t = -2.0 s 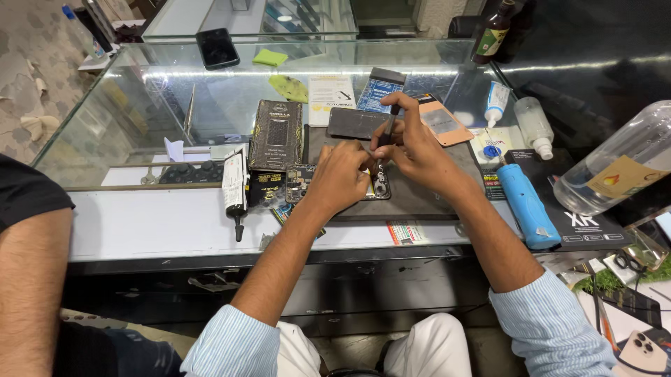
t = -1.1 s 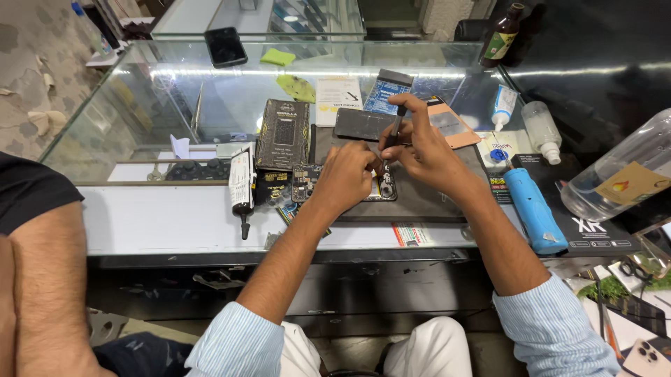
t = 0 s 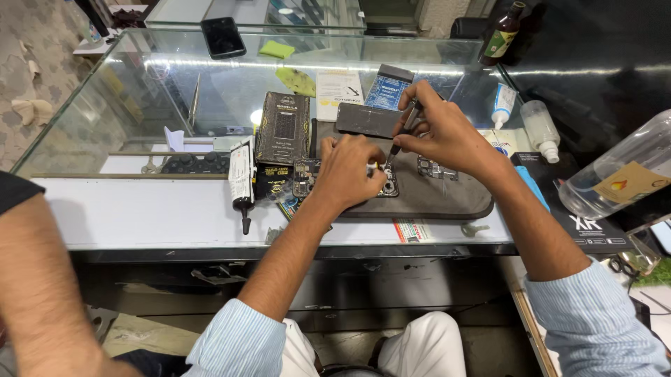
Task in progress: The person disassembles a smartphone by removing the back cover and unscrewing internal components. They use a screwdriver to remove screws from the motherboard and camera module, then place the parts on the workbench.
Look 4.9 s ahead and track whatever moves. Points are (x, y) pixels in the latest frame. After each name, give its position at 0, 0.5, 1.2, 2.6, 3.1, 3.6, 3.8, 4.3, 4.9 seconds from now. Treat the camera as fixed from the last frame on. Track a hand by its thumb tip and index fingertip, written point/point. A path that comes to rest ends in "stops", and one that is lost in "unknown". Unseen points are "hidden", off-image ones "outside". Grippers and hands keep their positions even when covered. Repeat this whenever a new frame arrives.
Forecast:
black and silver precision screwdriver: (406, 128) (406, 125) (395, 122) (393, 121) (395, 121) (392, 120) (391, 120) (392, 121) (407, 125)
left hand: (378, 171)/(378, 162) (378, 163)/(381, 162) (364, 163)/(377, 156) (362, 163)/(375, 155) (363, 163)/(376, 156) (361, 164)/(376, 157) (361, 164)/(376, 156) (362, 165)/(377, 156) (371, 168)/(388, 164)
right hand: (397, 142)/(404, 109) (397, 135)/(407, 101) (386, 133)/(390, 101) (387, 133)/(392, 98) (387, 134)/(391, 99) (384, 133)/(388, 97) (384, 132)/(387, 99) (389, 130)/(389, 100) (400, 138)/(403, 105)

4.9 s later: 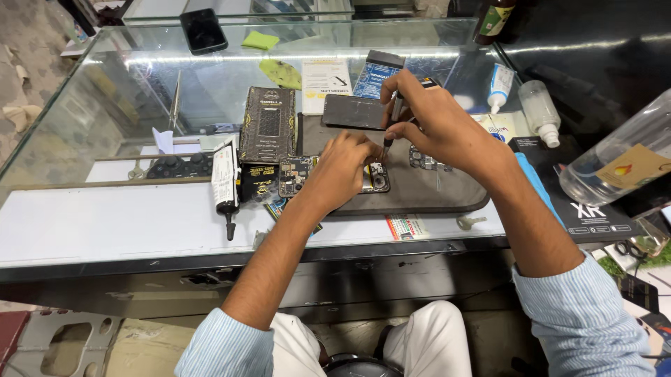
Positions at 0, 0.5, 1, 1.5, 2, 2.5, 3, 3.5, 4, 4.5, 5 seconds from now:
black and silver precision screwdriver: (393, 118) (391, 119) (387, 120) (394, 118) (392, 122) (392, 127) (390, 129) (392, 129) (394, 132) (456, 187) (456, 184)
left hand: (361, 163)/(379, 159) (359, 164)/(378, 157) (357, 165)/(376, 160) (380, 188)/(372, 142) (372, 177)/(370, 142) (352, 150)/(351, 138) (353, 151)/(351, 141) (357, 156)/(353, 146) (362, 162)/(360, 147) (363, 192)/(360, 144) (378, 205)/(377, 196)
right hand: (387, 131)/(388, 97) (381, 131)/(385, 97) (377, 135)/(381, 100) (385, 130)/(388, 105) (389, 132)/(392, 117) (389, 138)/(394, 118) (388, 141)/(390, 119) (383, 138)/(393, 119) (386, 139)/(389, 124) (458, 190)/(464, 179) (458, 189)/(461, 179)

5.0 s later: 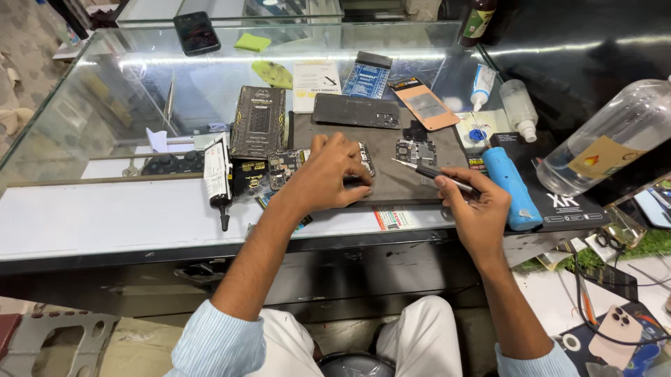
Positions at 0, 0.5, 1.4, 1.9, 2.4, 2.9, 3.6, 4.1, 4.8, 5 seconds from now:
black and silver precision screwdriver: (438, 175) (417, 134) (394, 149) (381, 125) (365, 123) (359, 123) (361, 116) (367, 114) (362, 117) (371, 114)
left hand: (365, 195)/(364, 187) (347, 143)/(347, 137) (341, 140)/(340, 138) (343, 144)/(344, 139) (335, 159)/(353, 151) (336, 162)/(355, 152) (317, 137)/(325, 122) (318, 137)/(323, 121) (324, 138)/(325, 123) (319, 136)/(322, 120)
right hand: (440, 179)/(443, 170) (422, 138)/(429, 132) (401, 150)/(403, 144) (381, 129)/(390, 101) (376, 114)/(362, 93) (367, 116)/(353, 96) (350, 123)/(354, 96) (358, 125)/(362, 94) (345, 126)/(352, 90) (357, 126)/(366, 92)

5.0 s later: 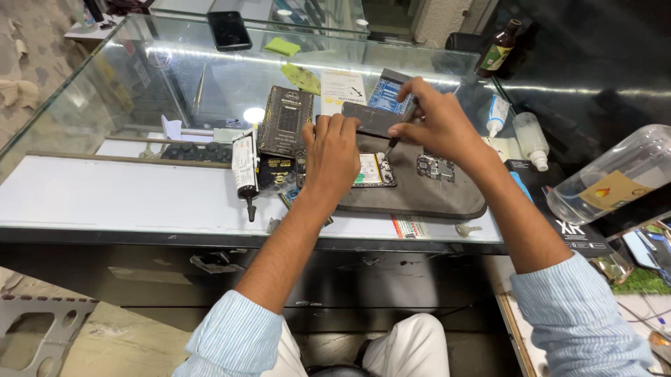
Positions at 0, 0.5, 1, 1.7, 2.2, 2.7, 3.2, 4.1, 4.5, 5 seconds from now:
black and silver precision screwdriver: (404, 125) (402, 125) (401, 125) (398, 128) (401, 128) (395, 130) (399, 133) (467, 158) (456, 158) (450, 164)
left hand: (350, 140)/(356, 125) (351, 139)/(356, 123) (352, 142)/(356, 124) (351, 142)/(356, 124) (352, 143)/(357, 125) (348, 146)/(353, 127) (356, 148)/(358, 136) (388, 169)/(385, 169) (393, 142)/(392, 147) (387, 142)/(387, 148)
right hand: (389, 134)/(401, 103) (384, 135)/(396, 101) (382, 133)/(401, 103) (385, 136)/(391, 101) (386, 131)/(401, 97) (383, 141)/(392, 107) (385, 139)/(398, 98) (441, 154)/(484, 133) (439, 155)/(488, 137) (431, 162)/(477, 150)

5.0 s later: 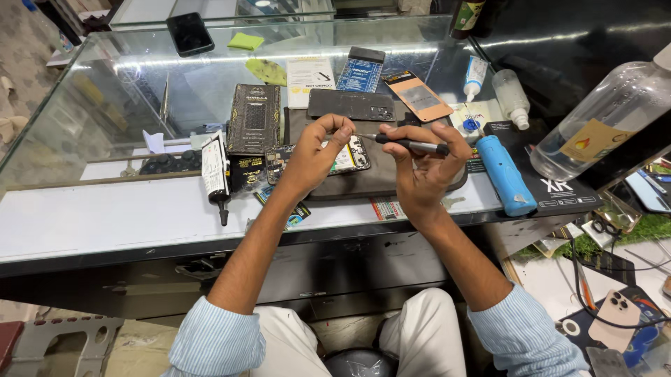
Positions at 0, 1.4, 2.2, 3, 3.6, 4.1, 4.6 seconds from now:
black and silver precision screwdriver: (407, 143) (309, 96) (365, 102) (362, 118) (365, 120) (370, 124) (361, 125)
left hand: (350, 128)/(354, 133) (295, 141)/(301, 138) (342, 160)/(344, 150) (341, 173)/(349, 153) (339, 174)/(350, 154) (333, 167)/(334, 148) (342, 172)/(335, 153)
right hand: (390, 143)/(430, 125) (308, 106)/(301, 59) (357, 118)/(362, 62) (356, 133)/(361, 84) (357, 134)/(365, 101) (362, 133)/(367, 119) (356, 134)/(355, 118)

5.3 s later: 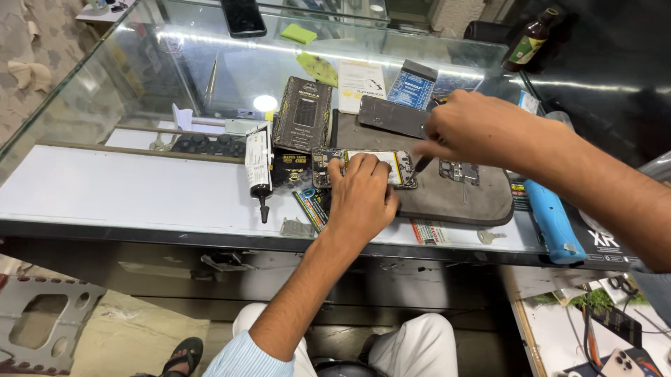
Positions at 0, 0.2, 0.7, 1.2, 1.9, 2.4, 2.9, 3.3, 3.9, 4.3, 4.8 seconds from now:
black and silver precision screwdriver: (427, 156) (429, 158) (426, 160) (427, 154) (438, 163) (509, 170) stops
left hand: (390, 191)/(385, 174) (389, 191)/(386, 175) (391, 189)/(387, 175) (391, 187)/(388, 174) (391, 188)/(387, 174) (386, 170)/(380, 149) (349, 130)/(348, 130) (349, 122)/(349, 130) (358, 114)/(360, 121) (341, 117)/(352, 125) (347, 112)/(352, 118)
right hand: (420, 164)/(438, 146) (424, 162)/(449, 152) (419, 162)/(433, 154) (420, 167)/(427, 148) (443, 164)/(443, 156) (513, 181)/(518, 166) (515, 185)/(516, 168) (520, 188)/(521, 170) (513, 184)/(515, 172) (516, 179)/(517, 168) (514, 181)/(512, 176)

